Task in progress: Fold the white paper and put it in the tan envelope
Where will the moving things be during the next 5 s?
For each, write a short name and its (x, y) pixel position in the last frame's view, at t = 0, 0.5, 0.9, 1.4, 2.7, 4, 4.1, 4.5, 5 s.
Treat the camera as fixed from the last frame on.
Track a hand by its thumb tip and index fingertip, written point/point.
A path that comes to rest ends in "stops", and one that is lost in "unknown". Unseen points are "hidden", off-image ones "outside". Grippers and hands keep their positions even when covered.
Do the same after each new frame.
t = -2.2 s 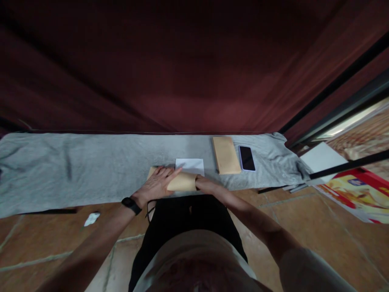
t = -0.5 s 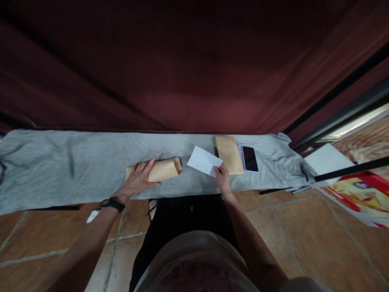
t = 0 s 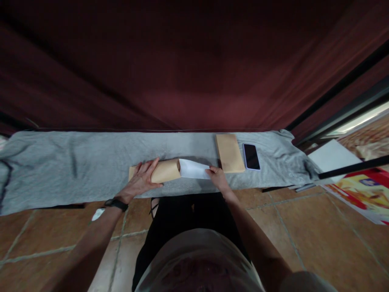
tan envelope: (155, 172) (161, 173) (171, 173) (174, 171) (176, 170) (188, 160) stops
left hand: (161, 183)/(158, 159) (166, 185)/(165, 160) (175, 186)/(175, 160) (177, 185)/(179, 159) (178, 182)/(180, 158) (191, 172)/(189, 170) (189, 172)/(186, 169) (186, 173)/(182, 167) (189, 157)/(188, 147)
right hand: (207, 171)/(206, 175) (203, 170)/(201, 172) (196, 172)/(193, 174) (195, 171)/(192, 175) (197, 171)/(196, 169) (200, 172)/(199, 170) unknown

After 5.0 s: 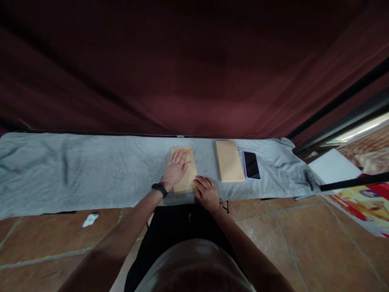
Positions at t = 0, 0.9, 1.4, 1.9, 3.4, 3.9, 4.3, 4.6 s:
left hand: (188, 165)/(187, 154) (193, 183)/(197, 172) (191, 195)/(195, 183) (181, 196)/(190, 193) (183, 183)/(187, 180) (189, 168)/(193, 160) (195, 174)/(201, 167) (196, 169)/(200, 161)
right hand: (196, 189)/(192, 182) (197, 189)/(193, 183) (201, 186)/(195, 182) (193, 178)/(186, 173) (189, 197)/(184, 188) stops

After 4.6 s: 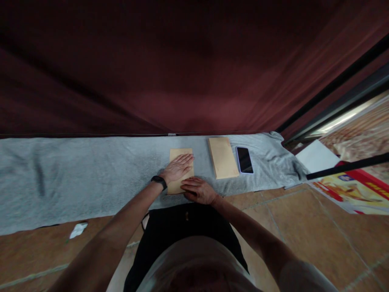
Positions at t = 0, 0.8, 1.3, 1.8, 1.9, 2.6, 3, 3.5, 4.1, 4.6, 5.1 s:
tan envelope: (181, 170) (181, 169) (181, 171) (181, 172) (182, 172) (182, 171) (181, 171) (181, 168) (184, 157) (183, 166) (181, 168)
left hand: (190, 168)/(194, 160) (178, 190)/(182, 179) (175, 190)/(177, 178) (176, 197)/(182, 185) (184, 202)/(189, 190) (178, 207)/(178, 193) (174, 193)/(174, 182) (177, 189)/(172, 176) (187, 184)/(185, 179) (184, 186)/(181, 179) unknown
right hand: (185, 196)/(180, 190) (186, 192)/(182, 190) (184, 206)/(179, 194) (194, 201)/(190, 191) (194, 201)/(189, 191) (187, 205)/(183, 195) (184, 204)/(182, 193) (185, 197)/(182, 189) (197, 181)/(195, 184) (200, 182)/(203, 176) (193, 196)/(188, 187)

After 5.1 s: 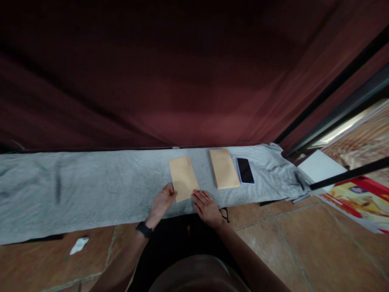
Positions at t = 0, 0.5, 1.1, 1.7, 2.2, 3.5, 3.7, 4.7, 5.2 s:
right hand: (195, 206)/(190, 197) (194, 205)/(190, 195) (196, 203)/(190, 196) (198, 204)/(193, 200) (199, 203)/(194, 201) (195, 207)/(193, 193) (198, 207)/(196, 194) (198, 187)/(196, 185) (196, 191)/(194, 186)

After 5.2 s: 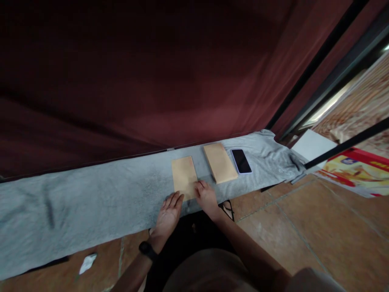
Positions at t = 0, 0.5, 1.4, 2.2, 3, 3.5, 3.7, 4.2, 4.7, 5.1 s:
left hand: (177, 206)/(183, 197) (190, 212)/(190, 197) (196, 209)/(197, 195) (197, 210)/(200, 196) (190, 205)/(194, 197) (193, 172)/(193, 163) (192, 171)/(193, 162) (195, 185)/(197, 175) (195, 205)/(199, 192) (192, 195)/(194, 183)
right hand: (195, 190)/(192, 185) (191, 186)/(188, 177) (197, 193)/(190, 186) (173, 177)/(171, 169) (197, 210)/(191, 196) (199, 207)/(193, 199) stops

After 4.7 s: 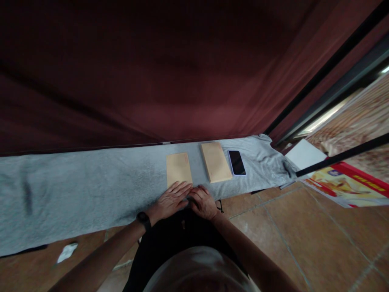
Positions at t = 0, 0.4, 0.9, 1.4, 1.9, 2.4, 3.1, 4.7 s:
left hand: (187, 203)/(193, 189) (185, 192)/(189, 180) (189, 173)/(190, 162) (190, 187)/(194, 178) (190, 201)/(195, 187) (187, 210)/(193, 191) (176, 216)/(183, 197) (176, 192)/(171, 187)
right hand: (192, 203)/(186, 195) (193, 203)/(187, 195) (193, 202)/(186, 195) (194, 201)/(188, 195) (195, 199)/(189, 194) (194, 198)/(189, 192) (196, 197)/(192, 190) (193, 188)/(194, 187)

